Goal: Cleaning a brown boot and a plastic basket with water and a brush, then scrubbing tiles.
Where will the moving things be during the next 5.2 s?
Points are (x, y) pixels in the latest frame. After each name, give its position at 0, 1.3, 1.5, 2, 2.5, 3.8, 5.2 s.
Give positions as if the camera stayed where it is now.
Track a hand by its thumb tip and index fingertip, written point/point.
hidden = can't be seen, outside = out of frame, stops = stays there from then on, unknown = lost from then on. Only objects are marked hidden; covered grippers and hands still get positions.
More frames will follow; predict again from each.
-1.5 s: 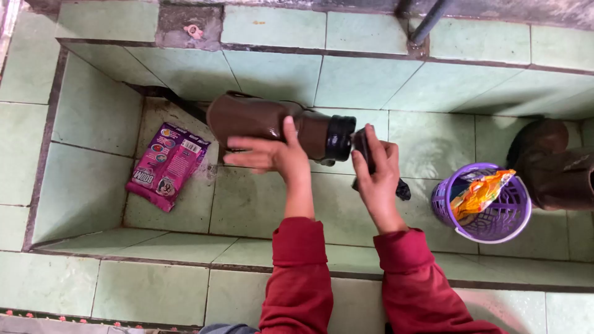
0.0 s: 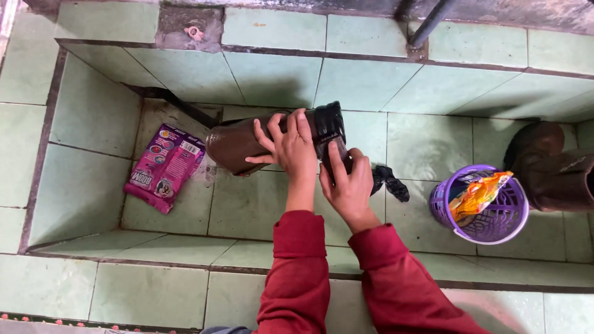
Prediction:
brown rubber boot: (274, 141) (270, 140) (269, 141) (273, 133) (264, 131) (280, 116) (259, 152)
dark scrub brush: (336, 156) (334, 142) (331, 145) (348, 134) (340, 148) (344, 161) hidden
left hand: (301, 116)/(303, 114) (300, 115)/(299, 111) (300, 116)/(300, 112) (304, 116)/(301, 117) (285, 116)/(289, 116) (293, 118)/(254, 109) (315, 170)/(321, 149)
right hand: (326, 157)/(337, 135) (326, 152)/(340, 133) (322, 155)/(338, 130) (342, 141)/(357, 115) (334, 150)/(341, 135) (336, 176)/(328, 146) outside

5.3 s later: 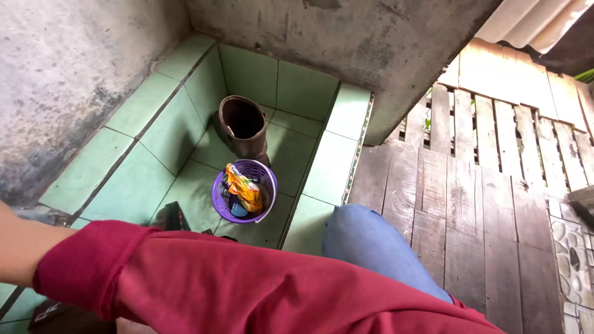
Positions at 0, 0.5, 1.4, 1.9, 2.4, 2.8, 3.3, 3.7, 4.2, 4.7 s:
brown rubber boot: (70, 317) (89, 319) (156, 260) (162, 254) (161, 255) (154, 249) (158, 279) (150, 287) (183, 231) (166, 247)
left hand: (117, 307)/(119, 286) (101, 318)/(104, 302) (151, 305)/(150, 277) (146, 302)/(136, 285) (174, 296)/(183, 285) (168, 274)/(149, 261) (137, 299)/(126, 281) outside/(102, 303) (197, 278)/(155, 270) (182, 279)/(161, 272)
right hand: outside (98, 244)/(89, 250) (202, 245)/(195, 245) (197, 252)/(194, 244) (179, 281)/(189, 206) (179, 278)/(180, 216) (202, 228)/(202, 214) (192, 233)/(178, 246) (220, 210)/(208, 212) (214, 223)/(202, 232)

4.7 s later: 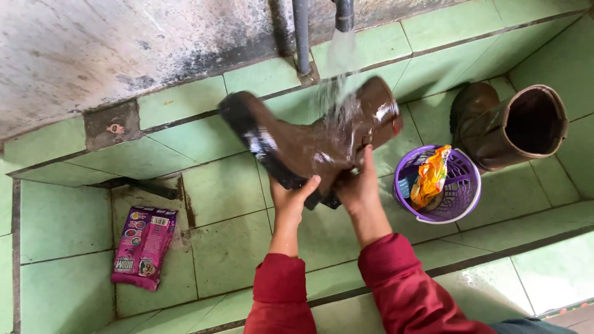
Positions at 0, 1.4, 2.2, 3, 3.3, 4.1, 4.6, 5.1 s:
brown rubber boot: (316, 139) (350, 155) (342, 165) (338, 146) (365, 138) (344, 154) (316, 172) (330, 179)
left hand: (317, 177)/(300, 158) (285, 164)/(286, 154) (341, 188)/(319, 150) (294, 169)/(261, 145) (284, 161)/(263, 151) (254, 171)/(264, 171) (279, 183)/(222, 149) (361, 209)/(366, 178)
right hand: (367, 147)/(346, 146) (364, 175)/(346, 160) (383, 149)/(354, 139) (370, 144)/(354, 134) (399, 142)/(381, 130) (390, 141)/(376, 133) (400, 142)/(384, 146) (399, 150)/(341, 153)

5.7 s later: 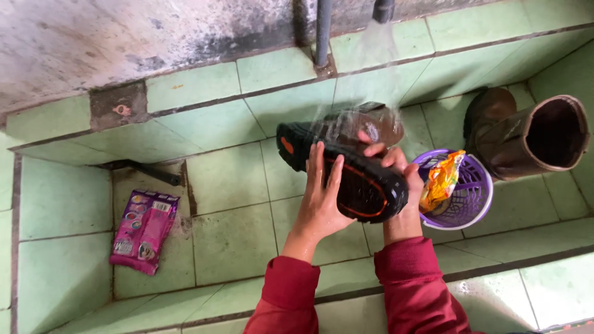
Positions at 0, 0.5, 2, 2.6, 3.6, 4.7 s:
brown rubber boot: (348, 162) (358, 162) (359, 148) (357, 128) (316, 164) (236, 154)
left hand: (365, 206)/(340, 155) (341, 213)/(309, 150) (340, 207)/(311, 154) (349, 199)/(289, 154) (290, 207)/(262, 161) (231, 186)/(217, 132)
right hand: (417, 167)/(386, 166) (403, 180)/(396, 181) (396, 149)/(363, 133) (369, 155)/(358, 144) (384, 152)/(372, 151) unknown

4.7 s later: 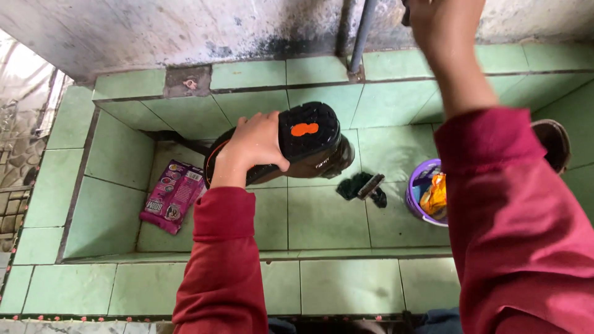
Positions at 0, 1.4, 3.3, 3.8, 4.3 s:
brown rubber boot: (288, 144) (302, 153) (449, 75) outside outside
left hand: (281, 169)/(275, 126) (303, 177)/(308, 127) (365, 164)/(357, 131) (372, 183)/(369, 160) (459, 196)/(466, 170)

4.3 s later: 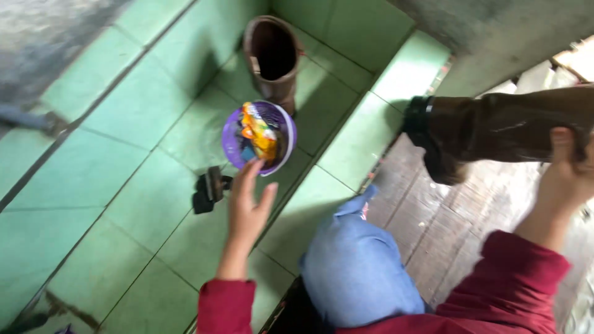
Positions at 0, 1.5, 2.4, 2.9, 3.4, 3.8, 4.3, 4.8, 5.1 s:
brown rubber boot: (274, 60) (391, 5) (482, 119) (553, 210) hidden hidden hidden hidden hidden
dark scrub brush: (214, 184) (214, 184) (267, 179) (249, 158) (333, 71) (275, 129) (313, 86) (328, 58) (237, 172)
purple plastic basket with orange packet: (259, 137) (259, 137) (259, 137) (259, 137) (306, 172) (200, 186) (190, 188) stops
left hand: (275, 184)/(261, 161) (330, 178)/(307, 154) (279, 189)/(253, 177) (270, 167)/(261, 165) (285, 195)/(266, 190) (205, 222)/(187, 229) (206, 192)/(162, 206) (204, 176)/(186, 179) (201, 181)/(188, 182)
right hand: (567, 136)/(570, 130) outside unknown

